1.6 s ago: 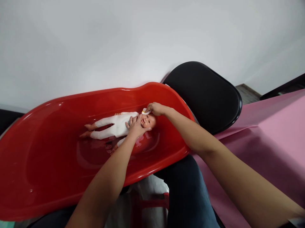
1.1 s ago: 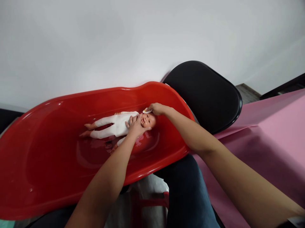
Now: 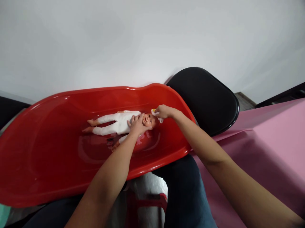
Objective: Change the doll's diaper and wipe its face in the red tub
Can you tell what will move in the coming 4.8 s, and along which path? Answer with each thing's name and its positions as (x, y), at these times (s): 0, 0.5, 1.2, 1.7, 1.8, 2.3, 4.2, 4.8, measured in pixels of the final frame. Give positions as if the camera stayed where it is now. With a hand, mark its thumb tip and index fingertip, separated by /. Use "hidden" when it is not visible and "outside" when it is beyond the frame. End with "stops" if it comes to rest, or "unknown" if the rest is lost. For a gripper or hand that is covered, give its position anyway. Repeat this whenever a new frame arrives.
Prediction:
small white cloth with yellow and blue print: (156, 113) (156, 120) (162, 109) (161, 118) (161, 120) (159, 126) (158, 127) (154, 110)
right hand: (152, 116)/(156, 118) (156, 120)/(158, 124) (163, 108)/(163, 111) (157, 119)/(158, 119) (158, 120)/(160, 122) (157, 126)/(155, 125) (154, 127)/(155, 125) (155, 110)/(155, 112)

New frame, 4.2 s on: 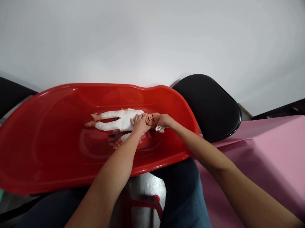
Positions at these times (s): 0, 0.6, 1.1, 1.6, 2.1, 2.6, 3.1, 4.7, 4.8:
small white cloth with yellow and blue print: (160, 129) (158, 111) (149, 112) (151, 111) (150, 111) (147, 112) (147, 114) (147, 113) (147, 111)
left hand: (153, 126)/(146, 113) (154, 127)/(146, 113) (152, 127)/(146, 111) (152, 127)/(146, 113) (152, 127)/(143, 110) (152, 127)/(143, 110) (152, 127)/(142, 109) (152, 127)/(143, 111) (152, 127)/(143, 111)
right hand: (156, 128)/(158, 126) (159, 112)/(158, 113) (150, 108)/(151, 108) (164, 118)/(160, 119) (170, 120)/(160, 110) (163, 121)/(159, 113) (154, 114)/(153, 112) (147, 110)/(147, 107) (149, 109)/(149, 106)

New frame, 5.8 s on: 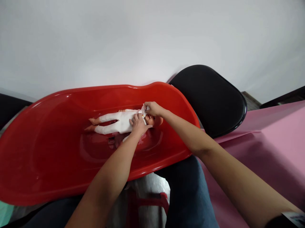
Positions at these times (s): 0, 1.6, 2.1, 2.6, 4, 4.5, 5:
small white cloth with yellow and blue print: (143, 111) (145, 110) (144, 110) (142, 115) (145, 124) (157, 129) (155, 128)
baby doll with white body: (126, 122) (125, 122) (128, 122) (129, 122) (132, 121) (133, 120) (130, 120)
left hand: (151, 125)/(142, 113) (144, 115)/(140, 114) (144, 115)/(144, 111) (145, 125)/(139, 113) (146, 123)/(142, 116) (158, 129)/(153, 121) (155, 127)/(153, 123)
right hand: (147, 111)/(144, 110) (169, 129)/(161, 116) (173, 132)/(166, 116) (174, 126)/(168, 115) (179, 129)/(171, 115) (178, 130)/(171, 115) (175, 130)/(168, 116)

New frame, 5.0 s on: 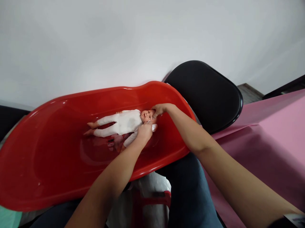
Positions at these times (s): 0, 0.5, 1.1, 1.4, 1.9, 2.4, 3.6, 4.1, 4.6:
small white cloth with yellow and blue print: (153, 127) (145, 126) (143, 119) (144, 122) (142, 122) (148, 128) (141, 121) (148, 129) (135, 115)
left hand: (153, 127)/(151, 123) (142, 124)/(137, 120) (142, 117)/(142, 113) (142, 120)/(142, 116) (140, 120)/(140, 116) (147, 126)/(143, 121) (139, 120)/(139, 113) (145, 129)/(143, 125) (134, 115)/(132, 108)
right hand: (170, 129)/(162, 115) (169, 123)/(163, 114) (169, 124)/(162, 115) (166, 123)/(161, 115) (168, 124)/(162, 115) (170, 125)/(163, 114) (173, 125)/(163, 116) (169, 125)/(162, 113) (169, 124)/(162, 113)

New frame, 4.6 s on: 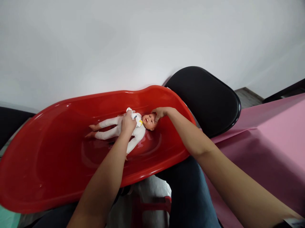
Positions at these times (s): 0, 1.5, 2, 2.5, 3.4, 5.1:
small white cloth with yellow and blue print: (136, 118) (142, 131) (139, 119) (143, 127) (143, 138) (140, 118)
left hand: (135, 118)/(133, 111) (139, 133)/(142, 129) (139, 120)/(137, 114) (139, 128)/(139, 123) (142, 137)/(144, 131) (139, 115)/(139, 113)
right hand: (169, 127)/(162, 117) (169, 128)/(162, 117) (169, 128)/(163, 118) (169, 127)/(162, 118) (169, 127)/(162, 117) (156, 126)/(151, 118)

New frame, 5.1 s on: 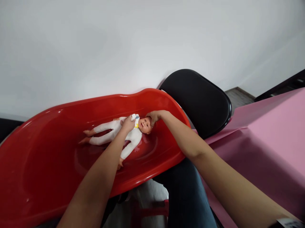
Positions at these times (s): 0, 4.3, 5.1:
small white cloth with yellow and blue print: (136, 120) hidden (128, 126)
left hand: (135, 118)/(135, 116) (118, 147)/(121, 140) (117, 143)/(114, 129)

